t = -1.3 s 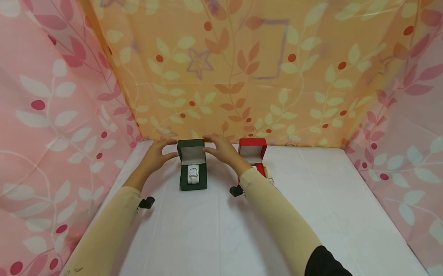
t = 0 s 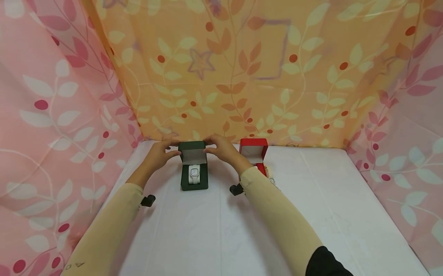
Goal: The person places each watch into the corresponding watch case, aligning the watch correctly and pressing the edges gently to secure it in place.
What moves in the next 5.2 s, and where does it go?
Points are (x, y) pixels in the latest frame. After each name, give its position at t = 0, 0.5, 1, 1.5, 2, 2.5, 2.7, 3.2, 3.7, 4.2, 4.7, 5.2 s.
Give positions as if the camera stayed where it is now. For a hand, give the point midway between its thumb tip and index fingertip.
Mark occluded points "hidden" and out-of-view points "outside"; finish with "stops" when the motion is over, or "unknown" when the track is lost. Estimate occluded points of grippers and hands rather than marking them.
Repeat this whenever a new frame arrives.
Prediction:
left hand: (179, 147) (178, 151) (178, 154) (179, 158) (178, 162) (178, 166) (178, 167) (178, 168) (179, 168) (178, 170) stops
right hand: (202, 147) (201, 150) (201, 153) (202, 157) (202, 161) (202, 164) (203, 165) (203, 166) (203, 166) (203, 168) stops

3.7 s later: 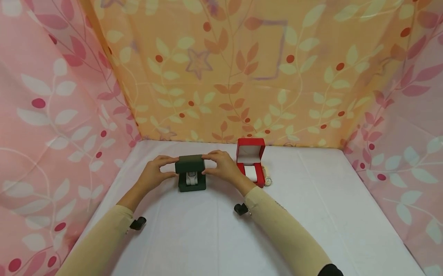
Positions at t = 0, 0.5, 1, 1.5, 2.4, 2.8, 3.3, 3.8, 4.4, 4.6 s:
left hand: (176, 168) (176, 169) (177, 171) (177, 172) (178, 175) (178, 177) (177, 177) (181, 173) (195, 173) (201, 174)
right hand: (200, 165) (200, 167) (201, 169) (201, 170) (201, 172) (201, 173) (201, 174) (207, 173) (222, 174) (228, 174)

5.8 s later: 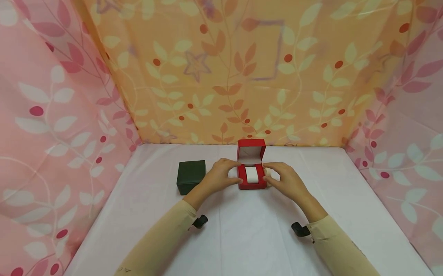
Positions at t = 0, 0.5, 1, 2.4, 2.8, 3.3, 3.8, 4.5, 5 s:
left hand: (241, 174) (248, 174) (251, 176) (250, 174) (251, 174) (251, 173) (251, 172) (251, 171) (250, 178)
right hand: (263, 173) (271, 172) (275, 173) (270, 180) (270, 180) (272, 176) (272, 174) (268, 172) (261, 172)

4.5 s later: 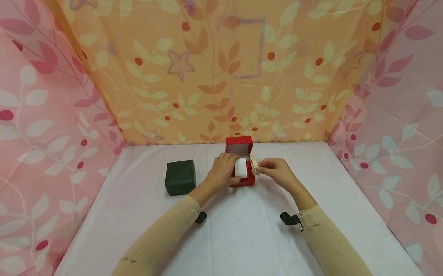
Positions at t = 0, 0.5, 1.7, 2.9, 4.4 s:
gold watch with cream strap: (255, 169) (249, 169) (243, 168) (242, 162) (240, 165)
right hand: (256, 169) (250, 169) (245, 168) (246, 169) (244, 172)

